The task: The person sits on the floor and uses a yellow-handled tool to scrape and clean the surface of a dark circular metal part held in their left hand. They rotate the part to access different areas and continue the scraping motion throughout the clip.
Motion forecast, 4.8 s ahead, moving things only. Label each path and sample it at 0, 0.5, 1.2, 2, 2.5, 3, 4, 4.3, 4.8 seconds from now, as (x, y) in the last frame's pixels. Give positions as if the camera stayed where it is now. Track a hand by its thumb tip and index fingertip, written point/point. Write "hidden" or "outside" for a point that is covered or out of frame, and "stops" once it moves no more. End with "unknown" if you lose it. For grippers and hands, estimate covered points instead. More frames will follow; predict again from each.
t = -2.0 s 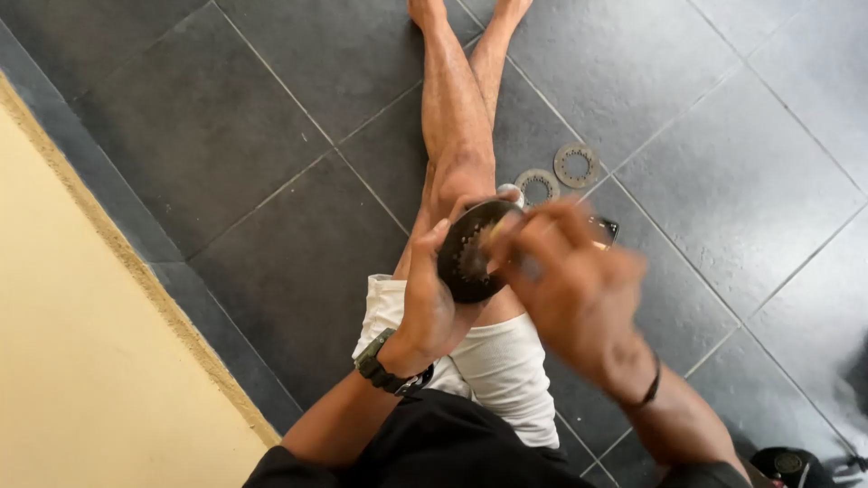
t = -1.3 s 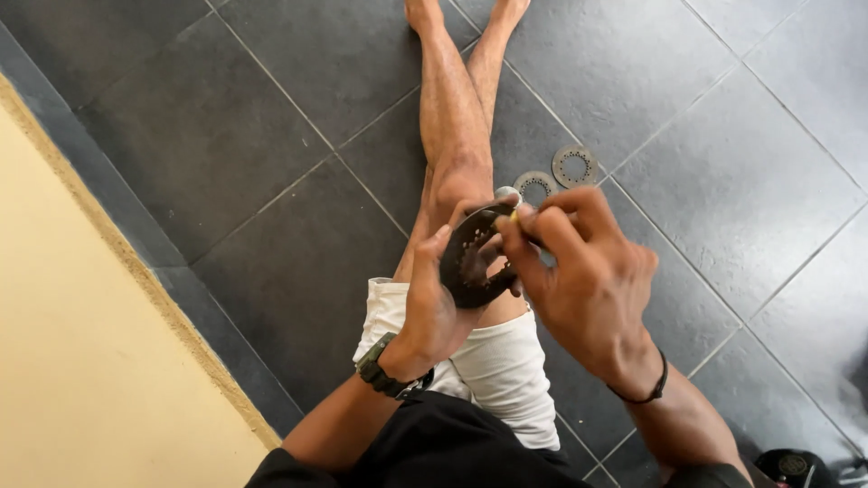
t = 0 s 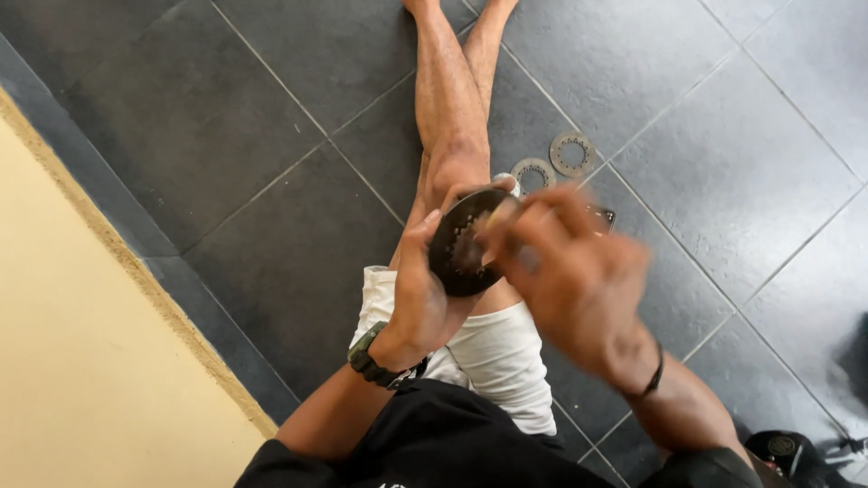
dark round metal clutch plate: (472, 243) (472, 241) (470, 227) (476, 234) (474, 266) (478, 302) (515, 389) (552, 423) (509, 396)
yellow-handled utility knife: (507, 226) (526, 224) (646, 207) (629, 264) (503, 284) (466, 322) (542, 450) (563, 474) (502, 424)
left hand: (443, 207)/(501, 184) (444, 212)/(502, 191) (424, 198)/(493, 171) (434, 207)/(503, 199) (443, 243)/(487, 221) (444, 284)/(502, 264) (486, 357)/(547, 348) (521, 392)/(589, 390) (480, 368)/(542, 359)
right hand: (486, 224)/(504, 226) (503, 217)/(515, 224) (605, 204)/(644, 209) (618, 262)/(615, 255) (490, 285)/(496, 270) (457, 325)/(471, 318) (532, 452)/(533, 419) (548, 479)/(566, 458) (495, 429)/(508, 425)

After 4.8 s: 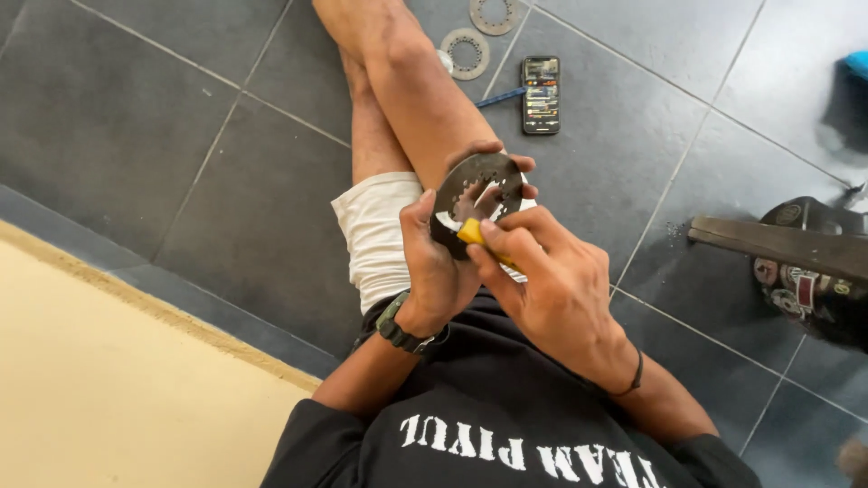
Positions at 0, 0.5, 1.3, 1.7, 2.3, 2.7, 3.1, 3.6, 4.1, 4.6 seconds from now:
dark round metal clutch plate: (476, 205) (464, 205) (454, 204) (448, 200) (444, 204) (436, 198) (433, 198) (415, 198) (405, 199) (404, 201)
yellow-handled utility knife: (481, 239) (465, 244) (460, 233) (454, 236) (459, 216) (451, 220) (435, 226) (431, 213) (423, 204) (422, 190)
left hand: (437, 187)/(494, 153) (422, 186)/(476, 157) (403, 185)/(461, 150) (396, 183)/(455, 148) (402, 195)/(447, 152) (387, 189)/(434, 142) (388, 184)/(432, 140) (370, 186)/(413, 142) (353, 191)/(400, 136) (353, 199)/(392, 140)
right hand: (477, 246)/(488, 237) (461, 254)/(470, 243) (456, 241)/(466, 232) (449, 246)/(458, 233) (457, 229)/(474, 225) (446, 237)/(457, 229) (435, 243)/(444, 231) (435, 231)/(449, 227) (414, 216)/(432, 210) (419, 206)/(440, 199)

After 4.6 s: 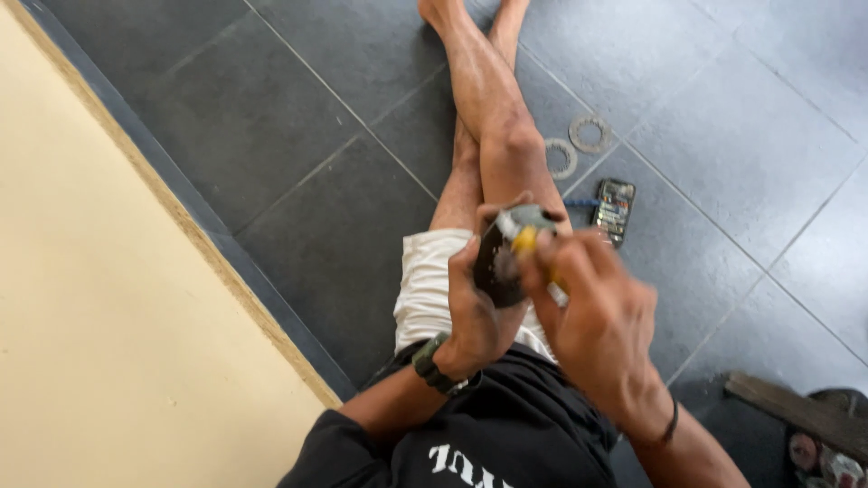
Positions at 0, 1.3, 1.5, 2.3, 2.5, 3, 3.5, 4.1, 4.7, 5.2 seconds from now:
dark round metal clutch plate: (515, 253) (479, 187) (487, 168) (504, 188) (493, 193) (478, 189) (474, 187) (463, 151) (527, 141) (546, 144)
yellow-handled utility knife: (533, 249) (531, 147) (519, 149) (528, 180) (507, 185) (503, 187) (507, 157) (481, 145) (551, 119) (566, 135)
left hand: (475, 238)/(523, 204) (435, 166)/(478, 145) (450, 144)/(478, 126) (474, 166)/(516, 154) (464, 171)/(502, 162) (446, 167)/(489, 148) (444, 164)/(485, 144) (433, 132)/(475, 114) (494, 121)/(537, 107) (515, 121)/(569, 103)
right hand: (527, 261)/(546, 262) (493, 138)/(516, 138) (480, 152)/(508, 145) (503, 171)/(516, 172) (482, 182)/(499, 183) (473, 188)/(494, 191) (477, 151)/(502, 156) (462, 133)/(487, 141) (524, 119)/(551, 123) (538, 133)/(559, 135)

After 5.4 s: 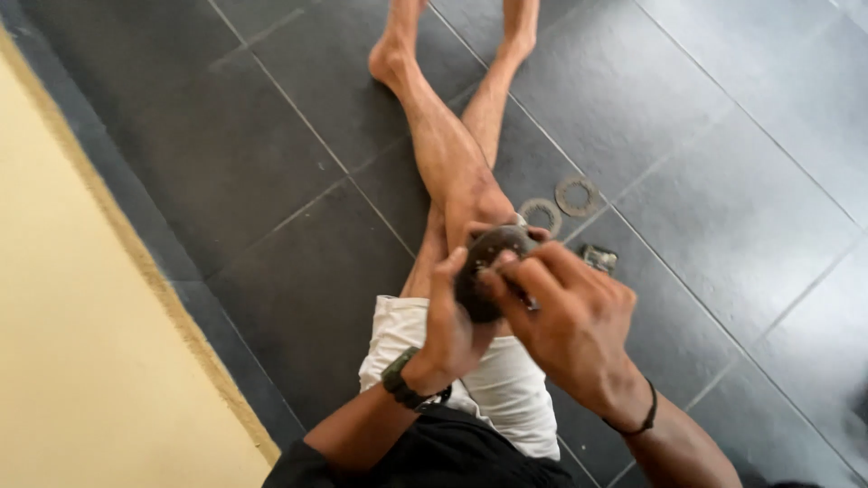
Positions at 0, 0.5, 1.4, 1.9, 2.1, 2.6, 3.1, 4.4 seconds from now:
dark round metal clutch plate: (495, 271) (486, 276) (470, 280) (484, 285) (483, 287) (486, 261) (488, 257) (477, 261)
yellow-handled utility knife: (509, 278) (499, 280) (477, 287) (515, 262) (514, 247) (524, 233) (544, 237) (501, 262)
left hand: (460, 247)/(515, 241) (449, 252)/(505, 240) (434, 255)/(477, 223) (457, 244)/(513, 264) (459, 236)/(518, 277) (465, 240)/(511, 210) (460, 234)/(512, 211) (446, 241)/(474, 210)
right hand: (485, 268)/(513, 278) (467, 272)/(490, 265) (450, 283)/(474, 287) (484, 255)/(484, 222) (489, 237)/(489, 231) (495, 214)/(496, 225) (515, 216)/(529, 214) (472, 254)/(486, 264)

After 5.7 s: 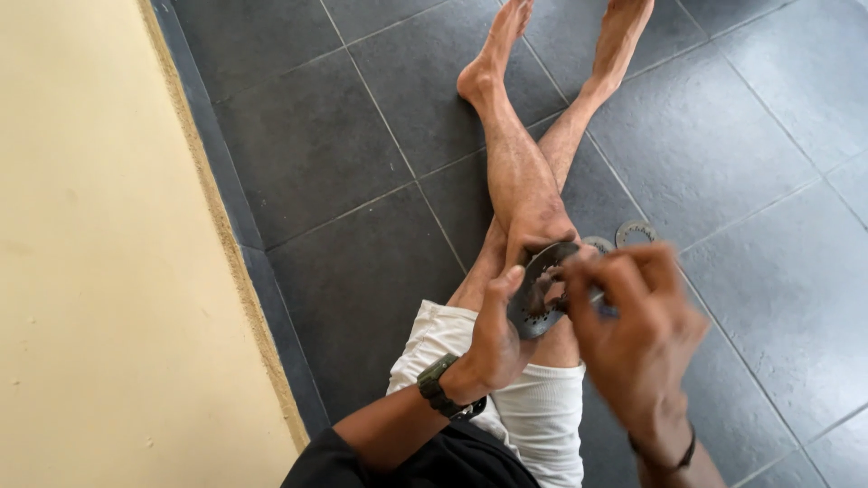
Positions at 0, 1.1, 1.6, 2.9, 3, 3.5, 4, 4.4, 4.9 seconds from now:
dark round metal clutch plate: (545, 289) (557, 298) (555, 301) (554, 304) stops
yellow-handled utility knife: (591, 282) (595, 306) (613, 291) (581, 315) (604, 299) (596, 308) (580, 318) (597, 309) (584, 317)
left hand: (519, 264)/(574, 263) (529, 271)/(588, 250) (528, 274)/(584, 255) (523, 277)/(570, 266) (530, 278)/(574, 263) (528, 276)/(584, 268) (518, 279)/(575, 270) (529, 281)/(588, 267) (523, 280)/(578, 276)
right hand: (567, 261)/(577, 266) (575, 275)/(587, 286) (584, 263)/(597, 271) (554, 298)/(569, 311) (581, 276)/(595, 282) (570, 284)/(596, 307) (554, 303)/(570, 311) (570, 286)/(599, 315) (563, 296)/(580, 323)

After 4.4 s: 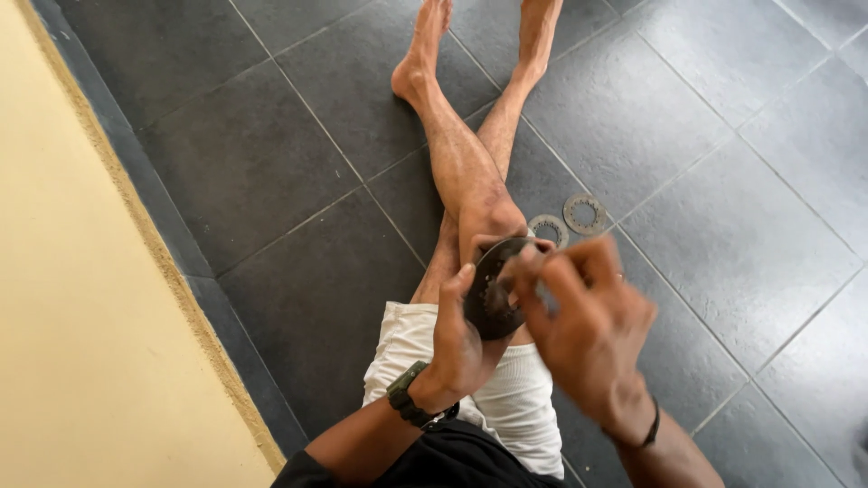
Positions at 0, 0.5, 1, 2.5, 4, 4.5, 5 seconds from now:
dark round metal clutch plate: (502, 286) (502, 284) (495, 289) (495, 291) (486, 295) (485, 295) (479, 299)
yellow-handled utility knife: (538, 278) (527, 288) (538, 295) (537, 267) (519, 292) (519, 303) (505, 290)
left hand: (473, 262)/(526, 239) (465, 261)/(517, 249) (456, 266)/(509, 252) (461, 270)/(503, 247) (450, 274)/(497, 256) (448, 270)/(496, 255) (446, 279)/(488, 245)
right hand: (510, 261)/(542, 283) (504, 271)/(525, 293) (487, 286)/(509, 294) (503, 258)/(526, 267) (475, 291)/(489, 290) (468, 299)/(482, 292) (482, 282)/(486, 278)

